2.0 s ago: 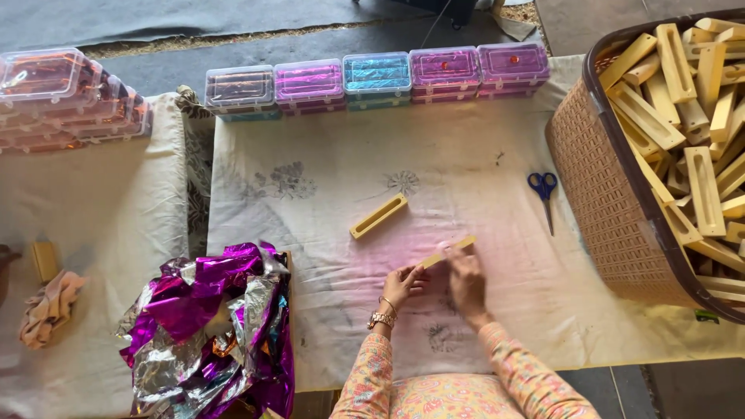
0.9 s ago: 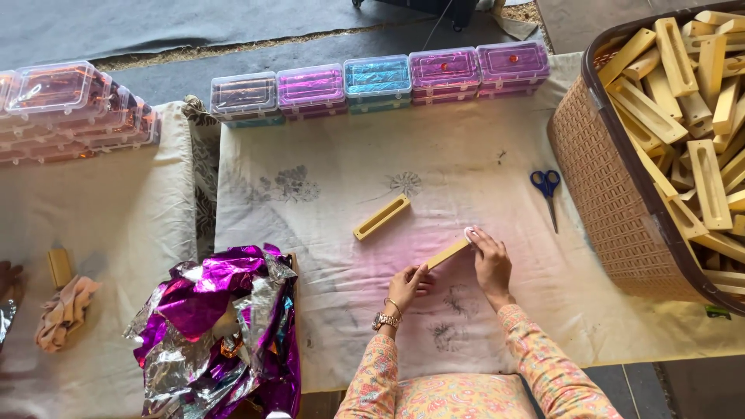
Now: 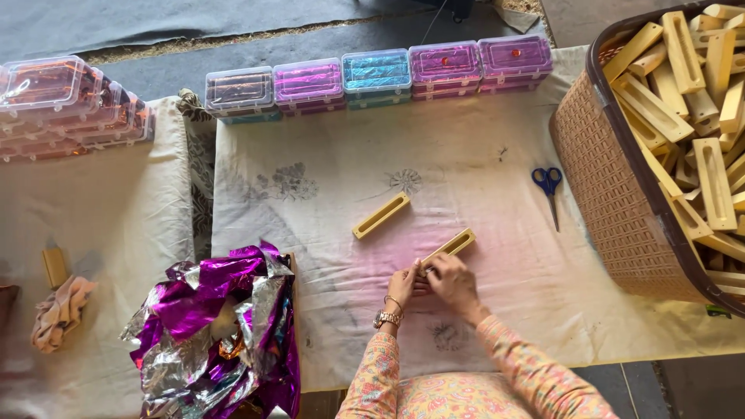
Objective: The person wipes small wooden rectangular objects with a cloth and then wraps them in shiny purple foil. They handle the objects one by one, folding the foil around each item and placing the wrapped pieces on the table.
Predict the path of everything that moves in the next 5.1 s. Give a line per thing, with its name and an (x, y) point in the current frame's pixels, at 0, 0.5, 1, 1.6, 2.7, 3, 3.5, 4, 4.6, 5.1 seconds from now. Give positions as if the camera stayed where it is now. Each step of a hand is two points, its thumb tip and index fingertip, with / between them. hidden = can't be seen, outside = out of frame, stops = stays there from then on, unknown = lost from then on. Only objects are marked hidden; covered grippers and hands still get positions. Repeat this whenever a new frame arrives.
slotted wooden block: (447, 250) (448, 253) (450, 252) (447, 245) (437, 258) (437, 258) (430, 268) (432, 262) (431, 261) (432, 254)
slotted wooden block: (381, 216) (381, 216) (381, 216) (381, 216) (381, 216) (388, 217) (427, 260) (429, 257) (428, 255) (431, 247)
small pale pink cloth: (431, 270) (429, 269) (427, 265) (425, 261) (512, 234) (519, 240) stops
left hand: (417, 259)/(426, 275) (417, 259)/(427, 274) (417, 258)/(427, 273) (413, 257)/(424, 273) (394, 249)/(386, 259) (371, 237)/(367, 221) (406, 262)/(410, 262) (414, 275)/(411, 247) (411, 266)/(405, 235) (188, 327)/(174, 321)
right hand: (431, 269)/(430, 265) (432, 269)/(432, 262) (429, 272)/(429, 264) (441, 271)/(428, 255) (510, 239)/(514, 225) (484, 250)/(491, 230) (446, 258)/(439, 242) (450, 254)/(439, 241) (452, 259)/(443, 244) (451, 259)/(450, 240)

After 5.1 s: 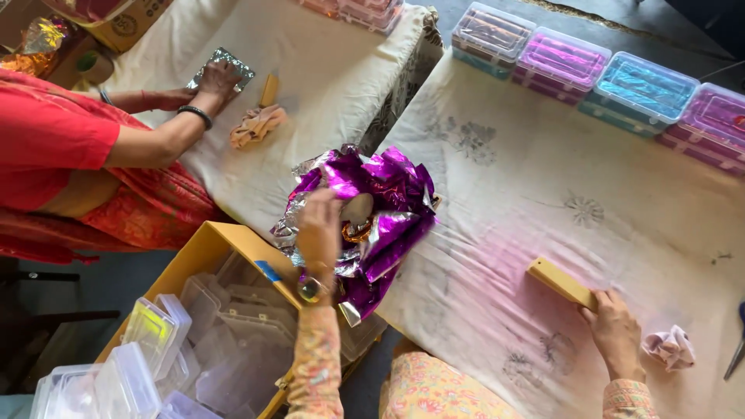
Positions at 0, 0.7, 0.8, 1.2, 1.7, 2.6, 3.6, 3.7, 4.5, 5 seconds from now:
slotted wooden block: (563, 283) (562, 284) (563, 284) (576, 292) stops
torn purple foil piece: (346, 178) (299, 185) (346, 182) (538, 308) (569, 317) (541, 330) (559, 305) (558, 305) (537, 317) (534, 299)
left hand: (340, 205)/(335, 194) (332, 194)/(324, 201) (394, 218)/(383, 221) (548, 346)/(544, 337) (536, 312)/(523, 291) (514, 268)/(514, 254) (511, 287)/(514, 241) (510, 294)/(512, 241) (532, 322)/(537, 273) (520, 309)/(532, 300)
right hand: (578, 307)/(590, 291) (577, 308)/(589, 289) (574, 305)/(593, 284) (580, 297)/(558, 282) (560, 307)/(559, 296) (530, 339)/(544, 302) (594, 321)/(606, 323) (598, 319)/(615, 327) (547, 314)/(546, 303) (533, 321)/(537, 298)

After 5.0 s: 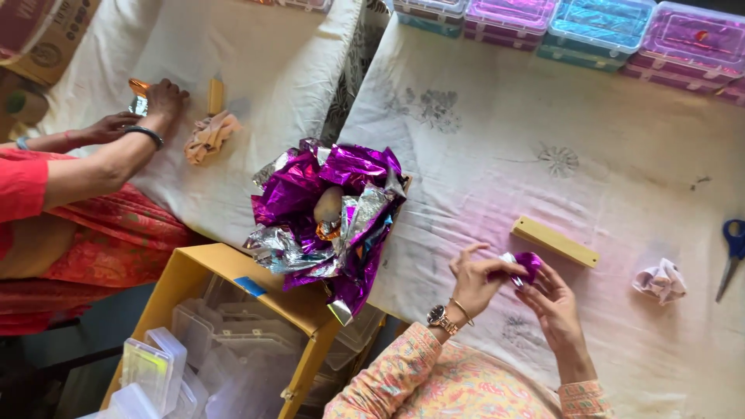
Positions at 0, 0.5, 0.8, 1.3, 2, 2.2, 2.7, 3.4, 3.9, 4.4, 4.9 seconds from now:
torn purple foil piece: (523, 268) (528, 285) (472, 286) (305, 345) (294, 345) stops
purple and silver foil sheet: hidden hidden hidden hidden (357, 184) (357, 184) (357, 184) (357, 184) (357, 183) (355, 185) (361, 210)
smooth oval stone: (328, 206) (328, 206) (328, 206) (328, 206) (328, 206) (328, 206) (328, 206) (329, 216) (303, 223) (324, 220) (334, 218)
left hand: (510, 279)/(521, 269) (520, 296)/(515, 255) (460, 290)/(465, 277) (302, 339)/(298, 332) (265, 297)/(260, 292) (297, 245)/(291, 242) (347, 220)/(331, 204) (346, 223)/(326, 205) (308, 220)/(290, 210) (336, 218)/(312, 205) (347, 226)/(328, 212)
right hand: (528, 287)/(530, 263) (538, 275)/(538, 266) (499, 285)/(491, 273) (513, 284)/(505, 274) (517, 272)/(511, 262) (483, 258)/(476, 248) (364, 241)/(351, 230) (370, 228)/(361, 214) (368, 217)/(370, 207) (365, 217)/(370, 209) (420, 204)/(424, 202)

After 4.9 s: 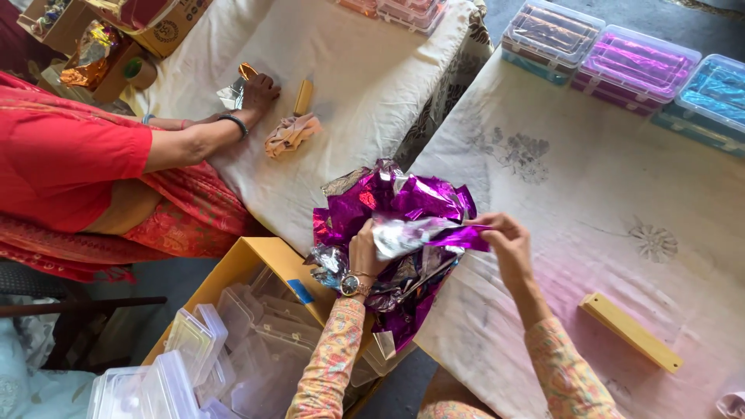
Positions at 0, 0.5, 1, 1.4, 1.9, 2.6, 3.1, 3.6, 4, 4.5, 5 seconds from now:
slotted wooden block: (631, 332) (631, 332) (631, 332) (631, 332) (631, 332) (681, 311) (668, 317) outside (633, 326) (673, 331) (635, 338)
purple and silver foil sheet: (428, 235) (538, 317) (593, 346) (612, 342) (611, 333) (528, 299) (535, 224) (569, 274) (580, 270) (569, 263) (567, 262)
left hand: (401, 242)/(385, 225) (398, 224)/(385, 210) (586, 348)/(586, 287) (583, 369)/(563, 305) (569, 345)/(552, 292) (512, 256)/(519, 263) (562, 248)/(554, 250) (601, 318)/(613, 303) (601, 356)/(611, 338) (594, 329)/(600, 315) (564, 258)/(575, 256)
right hand: (483, 236)/(488, 236) (599, 282)/(604, 283) (667, 303)/(671, 306) (684, 298)/(679, 296) (679, 290)/(671, 283) (642, 302)/(637, 292) (610, 321)/(622, 299) (672, 347)/(700, 334) (584, 324)/(590, 301) (618, 334)/(631, 308) (607, 337)/(613, 313)

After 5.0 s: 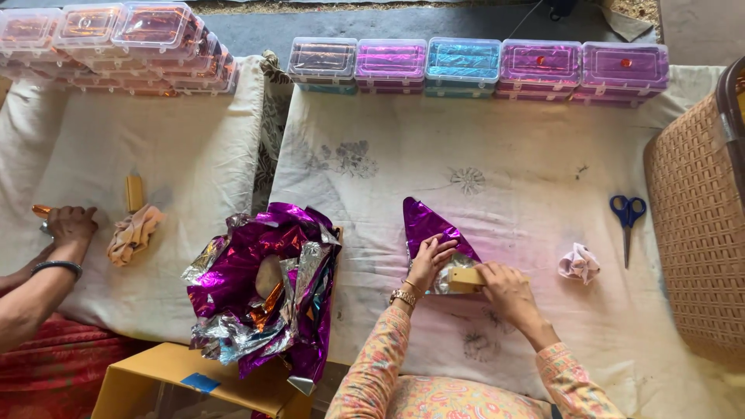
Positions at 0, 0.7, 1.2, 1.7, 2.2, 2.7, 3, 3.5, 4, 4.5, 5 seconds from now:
slotted wooden block: (470, 278) (452, 274) (451, 275) (453, 273) (452, 274) (451, 275) (454, 276) (459, 270) stops
purple and silver foil sheet: (436, 241) (437, 239) (438, 244) (439, 239) (439, 241) (439, 240) (441, 235) (449, 228) stops
left hand: (433, 239)/(441, 234) (447, 282)/(446, 266) (430, 280)/(421, 253) (430, 278)/(425, 263) (427, 279)/(425, 257) (439, 273)/(427, 236) (455, 263)/(440, 224) (454, 294)/(450, 268) (441, 290)/(445, 274) (439, 284)/(441, 279) (430, 277)/(435, 262)
right hand: (484, 285)/(479, 265) (459, 286)/(454, 265) (469, 283)/(467, 259) (465, 280)/(465, 257) (472, 286)/(470, 260) (470, 287)/(468, 263) (460, 288)/(462, 256) (462, 282)/(466, 246) (473, 283)/(469, 257) (463, 290)/(467, 250) (480, 282)/(471, 255)

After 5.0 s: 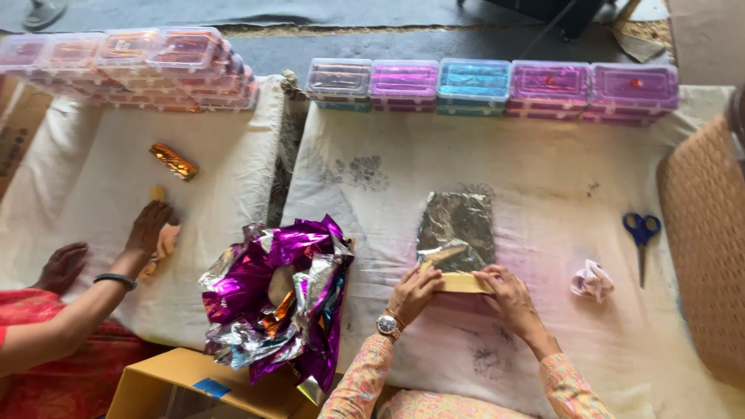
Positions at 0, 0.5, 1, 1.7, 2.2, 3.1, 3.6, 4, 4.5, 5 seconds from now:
purple and silver foil sheet: (458, 241) (459, 254) (456, 257) (454, 256) (463, 251) (454, 250) (454, 252) (457, 256) (454, 269) (452, 270)
left hand: (436, 293)/(441, 278) (442, 291)/(443, 283) (437, 286)/(435, 275) (459, 296)/(455, 287) (458, 290)/(464, 277) (449, 288)/(457, 271) (447, 285)/(457, 270) (448, 295)/(457, 275) (444, 267)/(430, 247) (429, 260)/(434, 247)
right hand: (486, 299)/(477, 272) (485, 295)/(483, 281) (484, 291)/(488, 284) (483, 289)/(485, 283) (490, 285)/(492, 279) (476, 298)/(467, 272) (471, 298)/(466, 269) (474, 299)/(469, 275) (473, 297)/(479, 272) (471, 296)/(477, 272)

